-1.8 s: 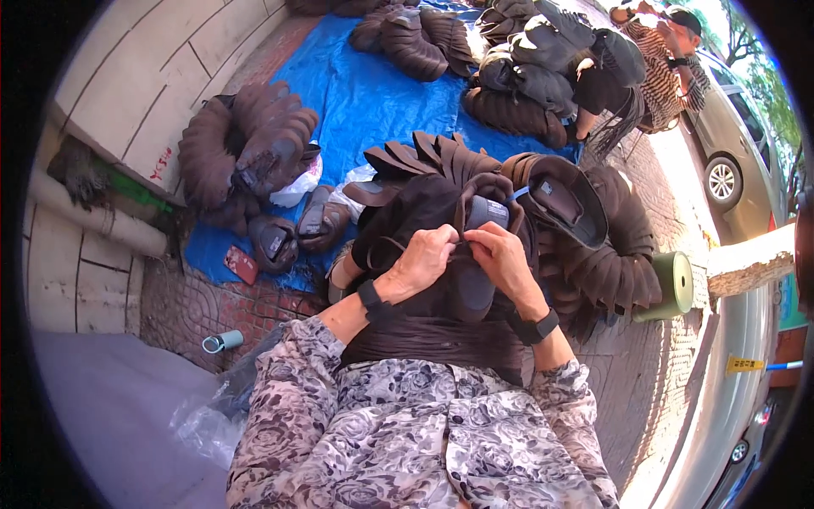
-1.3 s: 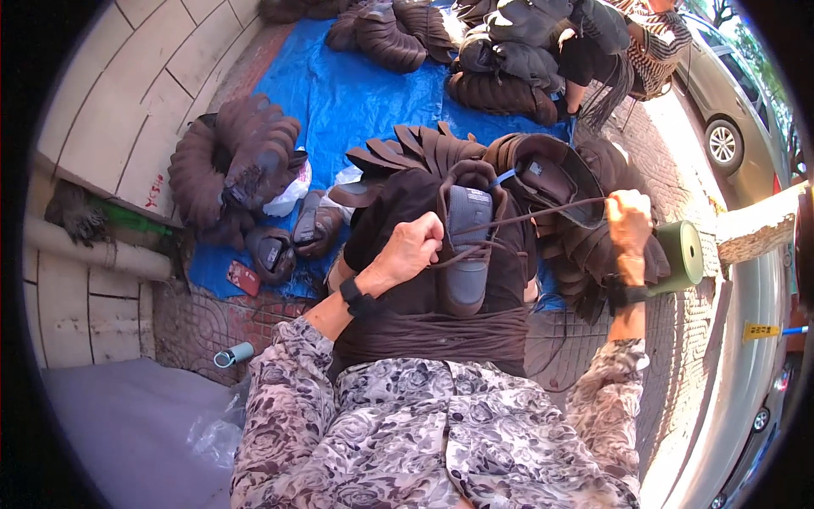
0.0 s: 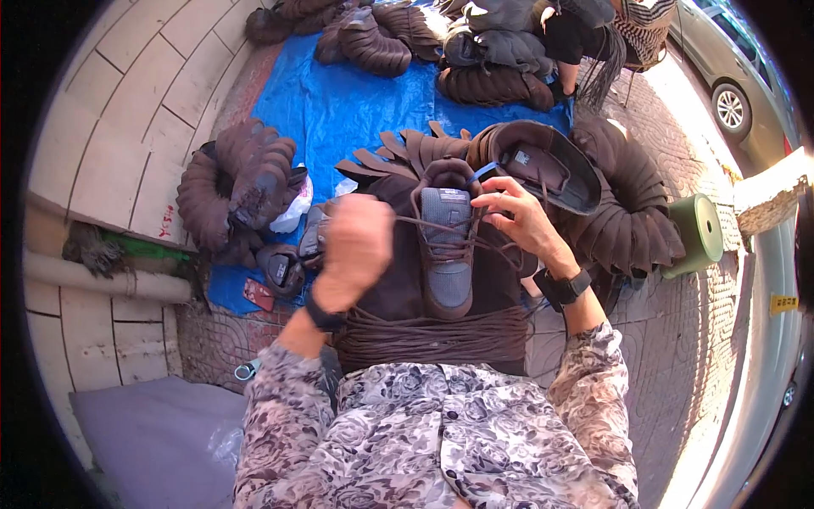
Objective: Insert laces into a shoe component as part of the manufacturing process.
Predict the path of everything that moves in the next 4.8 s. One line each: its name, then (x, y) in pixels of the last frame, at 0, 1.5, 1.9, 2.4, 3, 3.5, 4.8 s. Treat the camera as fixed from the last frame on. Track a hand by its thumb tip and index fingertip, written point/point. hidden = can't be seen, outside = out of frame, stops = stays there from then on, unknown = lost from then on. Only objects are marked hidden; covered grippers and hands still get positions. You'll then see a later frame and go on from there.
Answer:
left hand: (385, 220)/(382, 224) (375, 223)/(367, 216) (386, 230)/(382, 221) (423, 242)/(416, 235) (406, 247)/(399, 249) (334, 239)/(332, 231) (381, 241)/(379, 240)
right hand: (487, 222)/(476, 205) (503, 248)/(502, 241) (506, 243)/(506, 237) (514, 238)/(515, 228) (509, 241)/(510, 235) (495, 231)/(498, 219) (525, 240)/(523, 235)

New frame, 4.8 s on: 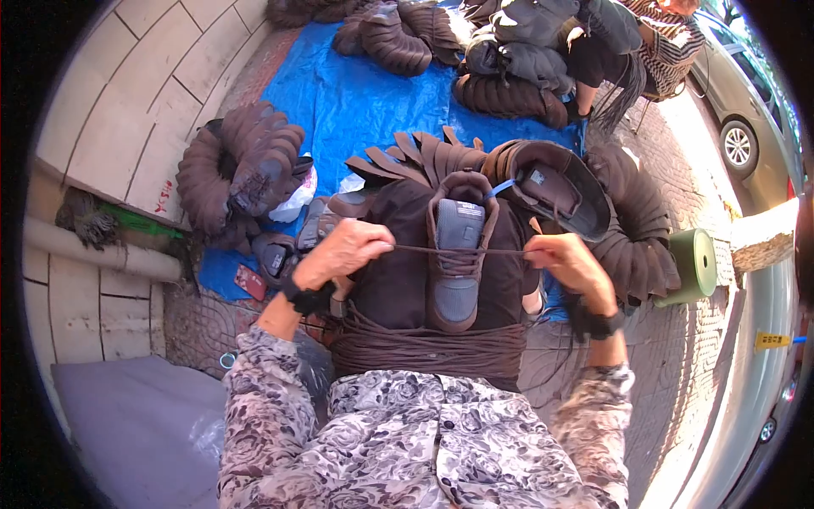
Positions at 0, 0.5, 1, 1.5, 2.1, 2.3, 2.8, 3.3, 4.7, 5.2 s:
left hand: (389, 246)/(386, 245) (260, 259)/(261, 254) (304, 201)/(305, 196) (437, 205)/(443, 204) (478, 228)/(482, 230) (449, 207)/(454, 201) (438, 244)/(440, 248) (441, 238)/(440, 239) (473, 241)/(473, 235) (444, 233)/(440, 229)
right hand: (531, 259)/(530, 255) (658, 270)/(658, 261) (578, 262)/(579, 244) (490, 243)/(487, 240) (491, 243)/(492, 244) (492, 243)/(496, 238) (467, 237)/(461, 225) (460, 244)/(452, 233) (491, 247)/(484, 216) (468, 253)/(465, 235)

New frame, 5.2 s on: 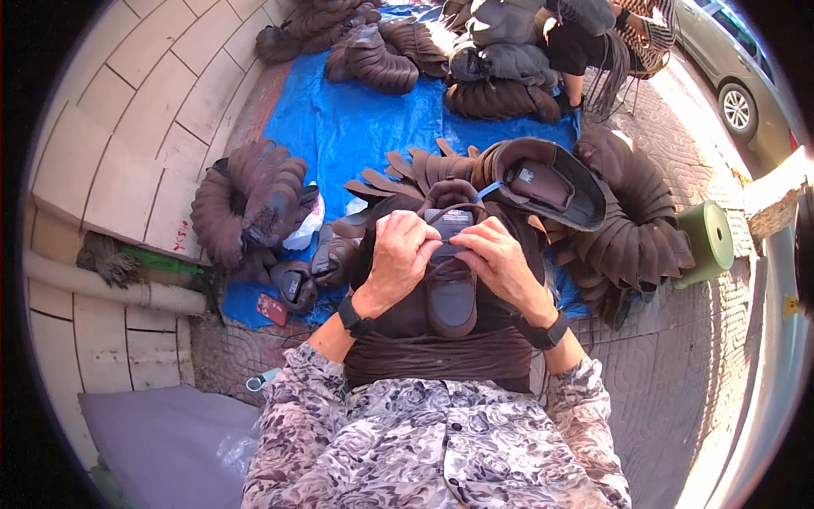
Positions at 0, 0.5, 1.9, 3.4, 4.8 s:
left hand: (437, 243)/(432, 239) (436, 252)/(434, 246) (440, 240)/(444, 208) (430, 241)/(424, 237) (443, 243)/(443, 237)
right hand: (462, 259)/(457, 242) (457, 263)/(457, 254) (464, 245)/(461, 239) (452, 267)/(464, 265) (449, 269)/(459, 266)

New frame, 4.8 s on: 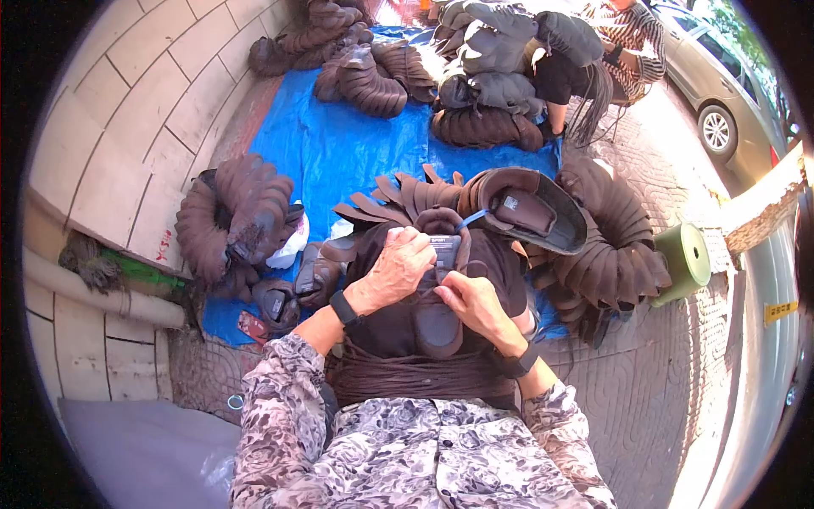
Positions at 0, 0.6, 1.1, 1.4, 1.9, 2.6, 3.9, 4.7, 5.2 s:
brown shoelace: (436, 282) (440, 276) (454, 277) (448, 283) (437, 263) (444, 279) (433, 284) stops
left hand: (431, 266)/(430, 261) (430, 263)/(429, 254) (429, 269)/(438, 262) (438, 278)/(446, 265) (287, 238)/(302, 248) (429, 244)/(432, 231) (410, 281)/(410, 275) (406, 286)/(404, 279) (406, 279)/(401, 270)
right hand: (436, 292)/(446, 289) (452, 267)/(451, 258) (514, 234)/(519, 232) (467, 264)/(468, 244) (574, 238)/(578, 241) (467, 266)/(476, 258) (471, 277)/(470, 269) (464, 305)/(466, 293) (465, 281)/(464, 272)

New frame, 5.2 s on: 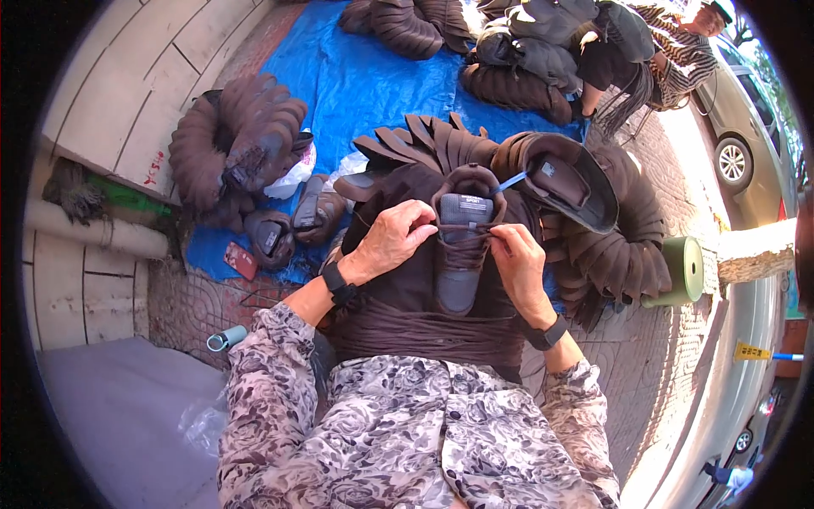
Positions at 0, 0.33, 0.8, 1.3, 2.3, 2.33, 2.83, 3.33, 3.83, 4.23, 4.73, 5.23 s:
left hand: (432, 228)/(428, 218) (442, 228)/(422, 231) (390, 215)/(386, 222) (438, 215)/(437, 201) (440, 209)/(439, 189) (443, 209)/(443, 188) (431, 214)/(437, 183) (428, 226)/(416, 241) (294, 259)/(299, 256) (312, 201)/(314, 198) (422, 214)/(421, 208) (437, 232)/(424, 253)
right hand: (492, 242)/(495, 232) (481, 243)/(489, 247) (508, 237)/(514, 225) (494, 239)/(503, 233) (492, 225)/(496, 222) (492, 225)/(495, 221) (486, 230)/(483, 212) (505, 217)/(511, 217) (609, 266)/(606, 258) (590, 264)/(595, 264) (485, 245)/(484, 229) (479, 237)/(483, 227)

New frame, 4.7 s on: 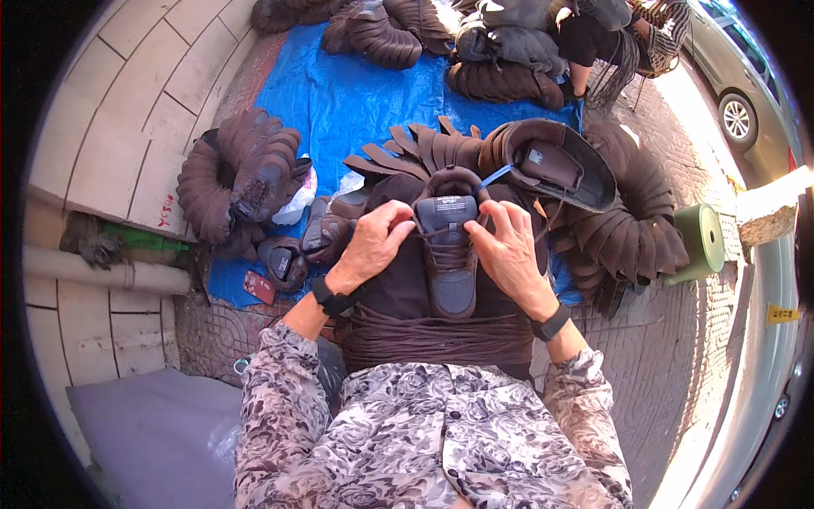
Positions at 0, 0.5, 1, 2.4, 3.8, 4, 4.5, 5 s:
gray and brown shoe upper: (450, 243) (454, 243) (452, 243) (452, 241) (457, 242) (457, 242) (455, 243) (468, 242)
left hand: (410, 223)/(409, 217) (428, 239)/(419, 260) (407, 250)/(401, 250) (400, 178)/(406, 174) (478, 204)/(480, 207) (479, 205)/(481, 208) (403, 178)/(408, 173) (429, 227)/(431, 227)
right hand: (477, 246)/(473, 230) (473, 237)/(475, 228) (483, 238)/(489, 218) (494, 231)/(491, 227) (492, 228)/(492, 229) (490, 229)/(489, 229) (486, 211)/(488, 197) (448, 217)/(448, 211)

